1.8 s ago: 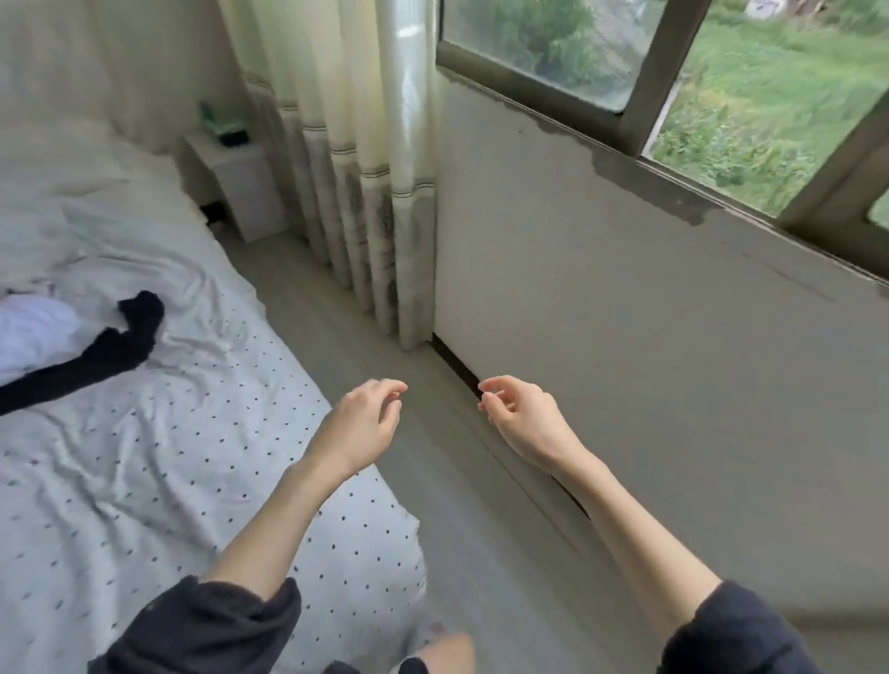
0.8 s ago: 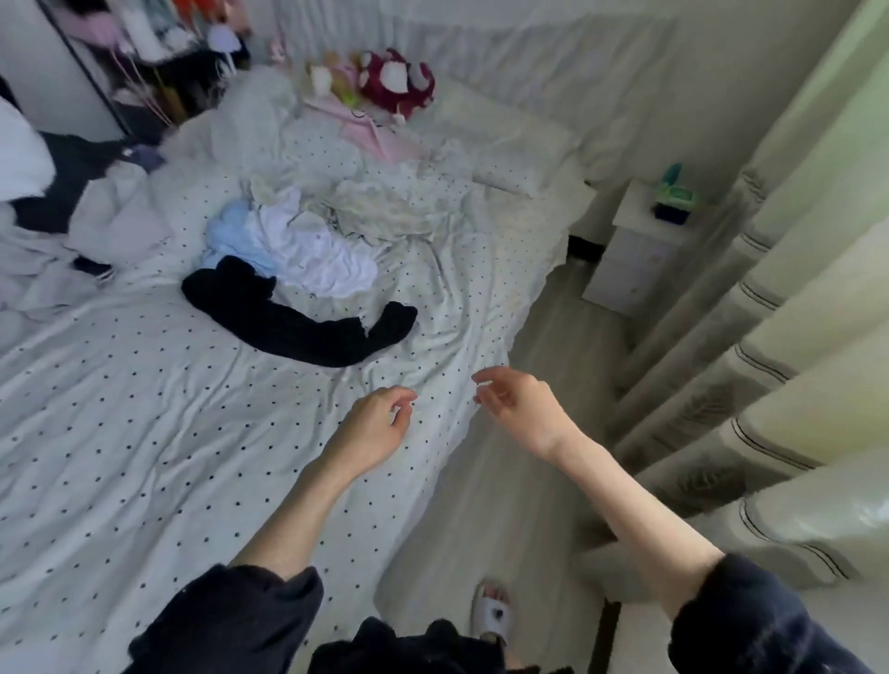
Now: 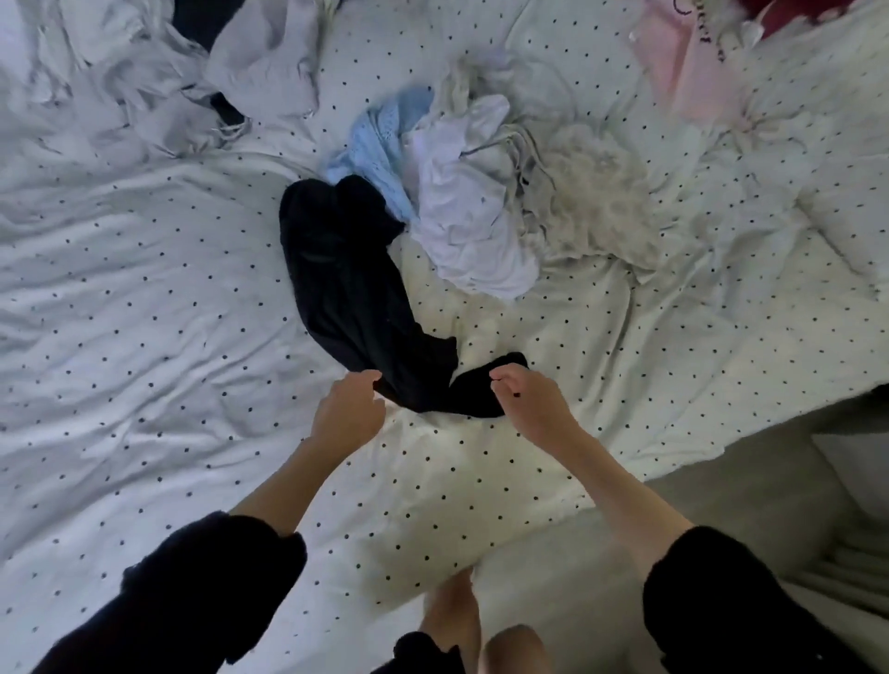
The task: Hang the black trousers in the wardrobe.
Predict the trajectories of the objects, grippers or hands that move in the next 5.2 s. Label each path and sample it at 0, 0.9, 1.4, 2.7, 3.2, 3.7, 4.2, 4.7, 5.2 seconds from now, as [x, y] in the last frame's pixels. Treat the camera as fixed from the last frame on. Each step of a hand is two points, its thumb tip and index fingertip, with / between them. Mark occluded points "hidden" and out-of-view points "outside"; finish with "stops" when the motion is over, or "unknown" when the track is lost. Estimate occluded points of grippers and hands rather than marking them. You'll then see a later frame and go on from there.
black long-sleeve top: [361, 299] [390, 317] [382, 314] [286, 277] hidden hidden hidden hidden outside
left hand: [375, 396]/[375, 369] [354, 312]/[356, 305] [335, 280]/[340, 274] outside unknown
right hand: [494, 380]/[486, 373] [430, 249]/[422, 258] [362, 270]/[360, 272] [215, 74]/[198, 60] unknown

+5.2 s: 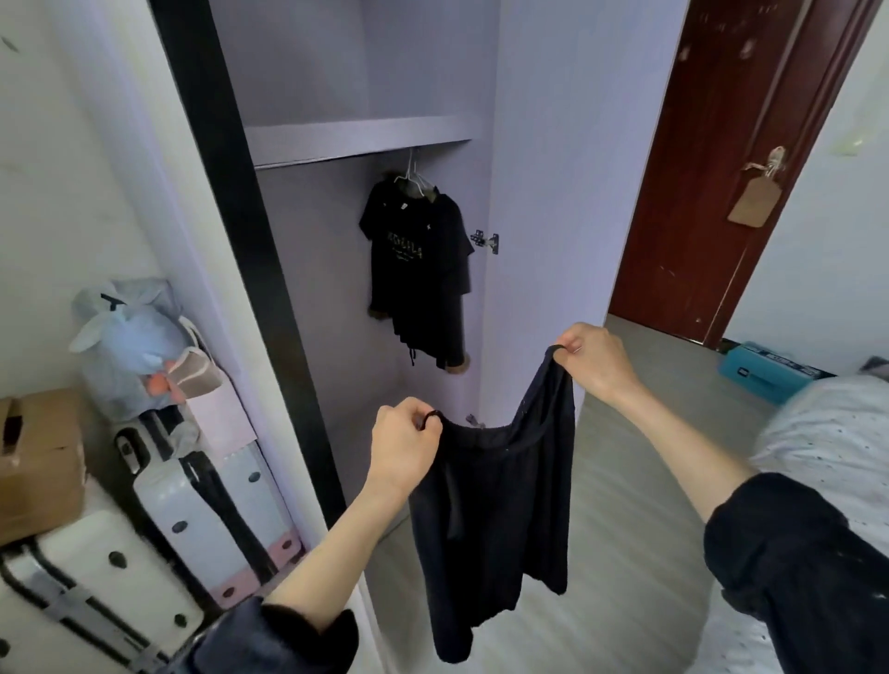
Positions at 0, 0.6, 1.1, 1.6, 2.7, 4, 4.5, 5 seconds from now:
black long-sleeve top: [493, 507] [463, 381] [399, 329] [341, 308] [341, 298] [350, 324] [359, 310] [364, 300]
pink hanger: hidden hidden hidden hidden [316, 231] [381, 275] [368, 276] [366, 260]
left hand: [429, 414]/[436, 417] [390, 310]/[394, 312] [347, 280]/[353, 277] [302, 273]/[308, 269] [293, 269]/[302, 266] [312, 292]/[303, 287] [328, 271]/[328, 264] [348, 252]/[345, 254]
right hand: [560, 350]/[553, 350] [497, 305]/[496, 309] [420, 303]/[415, 306] [300, 262]/[293, 267] [308, 220]/[295, 214] [376, 255]/[378, 267] [357, 261]/[369, 268] [355, 238]/[363, 249]

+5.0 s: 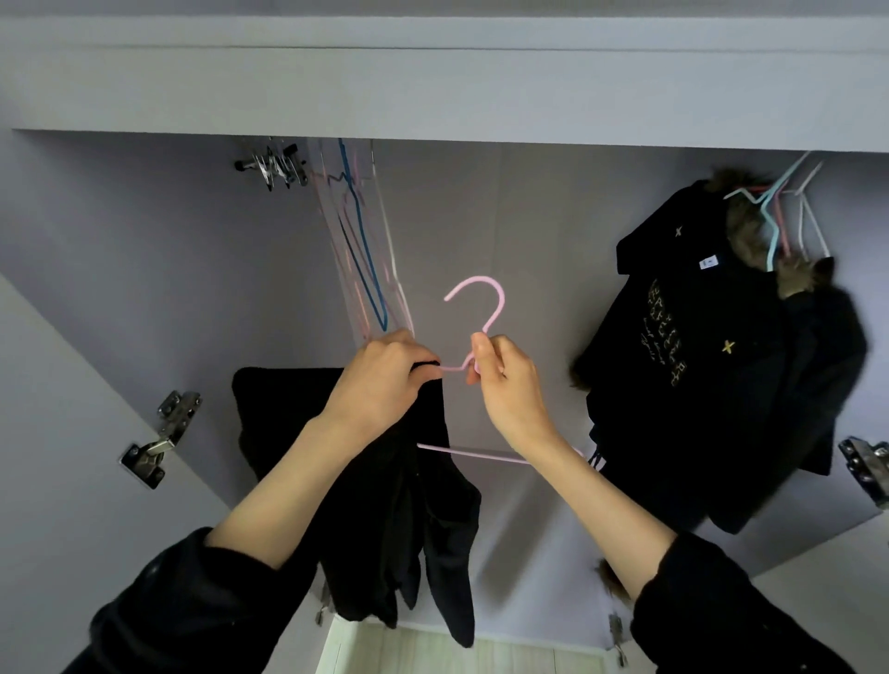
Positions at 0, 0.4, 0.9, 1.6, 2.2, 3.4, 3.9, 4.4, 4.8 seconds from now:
black long-sleeve top: [382, 493] [381, 478] [370, 460] [424, 466] [425, 473] [465, 539] [615, 586] [689, 455] [677, 389]
pink hanger: [465, 396] [434, 348] [360, 347] [409, 348] [469, 368] [505, 419] [666, 442] [739, 310] [761, 249]
left hand: [436, 361]/[439, 357] [392, 322]/[394, 328] [312, 331]/[321, 329] [369, 334]/[379, 331] [392, 346]/[404, 341] [406, 390]/[425, 393] [529, 402]/[555, 372] [580, 231]/[687, 122] [568, 225]/[687, 116]
right hand: [474, 336]/[470, 370] [442, 401]/[433, 408] [523, 422]/[537, 425] [482, 373]/[491, 375] [464, 324]/[473, 343] [537, 384]/[536, 399] [674, 417]/[652, 414] [708, 311]/[688, 289] [746, 228]/[726, 217]

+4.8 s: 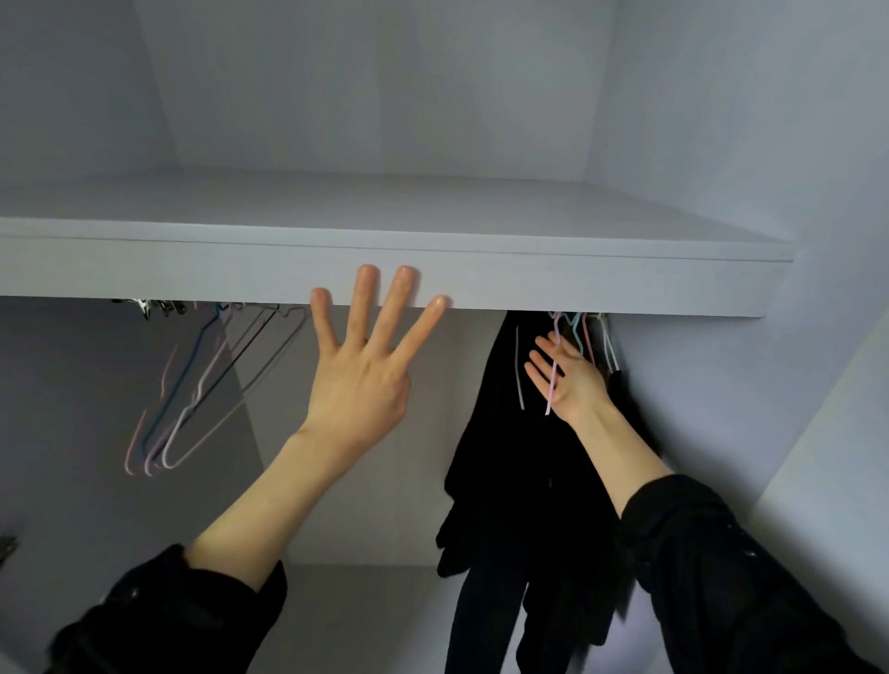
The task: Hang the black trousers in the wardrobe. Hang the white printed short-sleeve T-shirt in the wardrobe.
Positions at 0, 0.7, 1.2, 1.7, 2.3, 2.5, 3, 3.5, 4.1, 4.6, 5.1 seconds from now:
black long-sleeve top: [514, 493] [538, 486] [550, 464] stops
pink hanger: [547, 368] [563, 354] [563, 345] stops
left hand: [376, 357]/[430, 283] [371, 362]/[429, 283] [265, 583]/[284, 514] unknown
right hand: [551, 348]/[541, 338] [568, 362]/[573, 350] [413, 488]/[396, 472] unknown

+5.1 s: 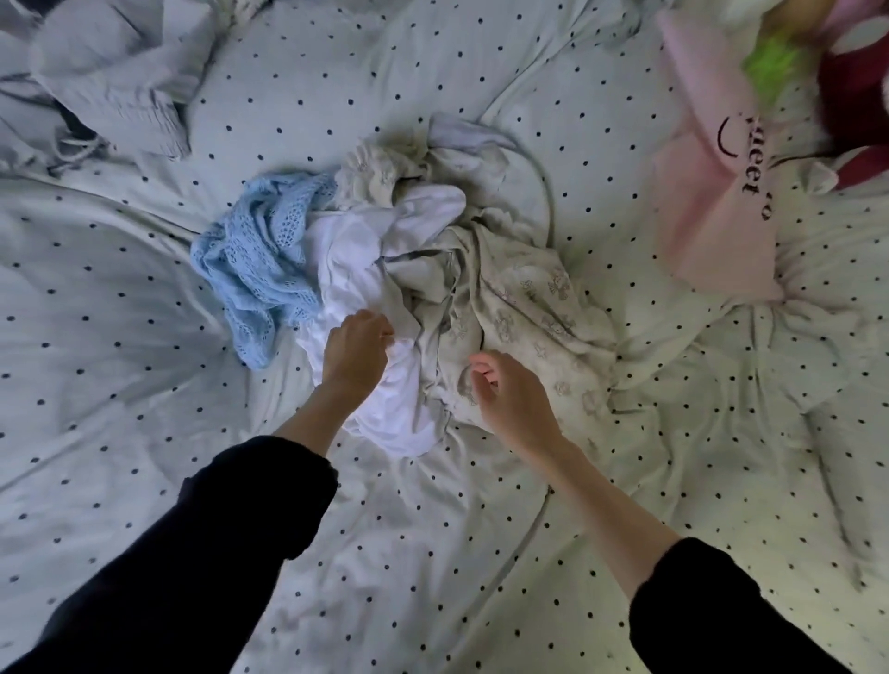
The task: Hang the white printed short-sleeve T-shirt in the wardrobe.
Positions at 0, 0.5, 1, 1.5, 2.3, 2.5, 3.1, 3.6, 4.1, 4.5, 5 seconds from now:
white T-shirt with bear print: [368, 313] [372, 379] [368, 392] [369, 429] hidden hidden hidden hidden hidden hidden hidden
left hand: [386, 333]/[386, 335] [365, 526]/[373, 522] [338, 324]/[358, 283] [195, 365]/[210, 351] unknown
right hand: [475, 369]/[467, 357] [406, 363]/[422, 329] [433, 321]/[443, 314] [511, 340]/[490, 329] unknown

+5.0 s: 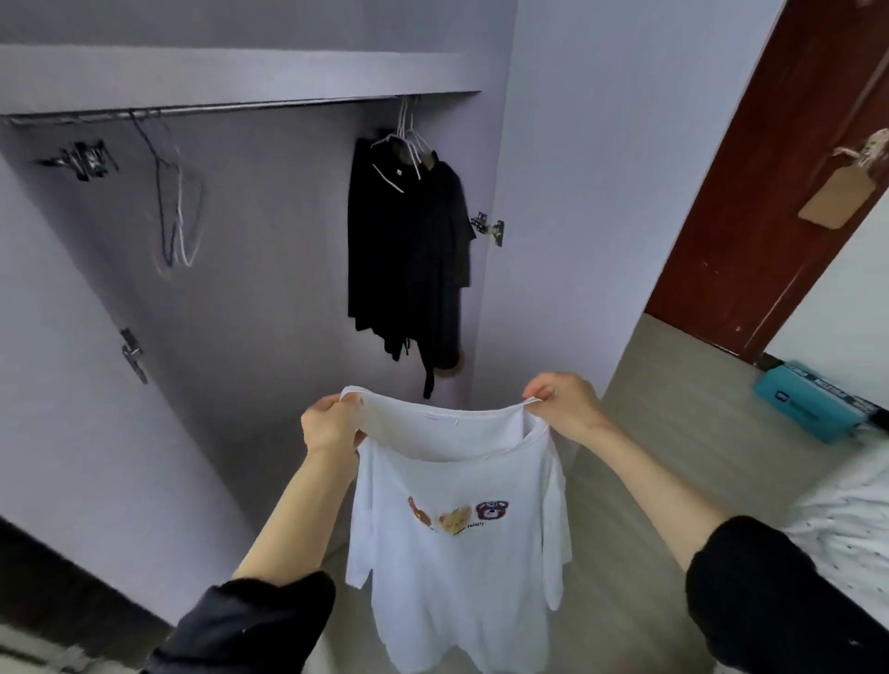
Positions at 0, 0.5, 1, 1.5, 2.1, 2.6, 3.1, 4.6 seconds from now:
white T-shirt with bear print: [458, 535] [393, 385] [274, 344] [252, 326] [274, 324] [307, 343] [327, 358] [333, 312]
white wire hanger: [183, 215] [183, 215] [183, 215] [185, 210] [255, 198] [342, 275] [371, 292] [359, 275]
left hand: [355, 403]/[358, 398] [307, 303]/[316, 302] [228, 268]/[232, 264] [185, 276]/[190, 268] [205, 273]/[211, 267] [250, 285]/[256, 286] [252, 300]/[255, 306] [301, 243]/[305, 245]
right hand: [531, 403]/[521, 399] [441, 323]/[435, 323] [278, 250]/[273, 256] [179, 204]/[185, 209] [247, 180]/[236, 182] [331, 239]/[332, 253] [363, 259]/[373, 266] [338, 242]/[356, 251]

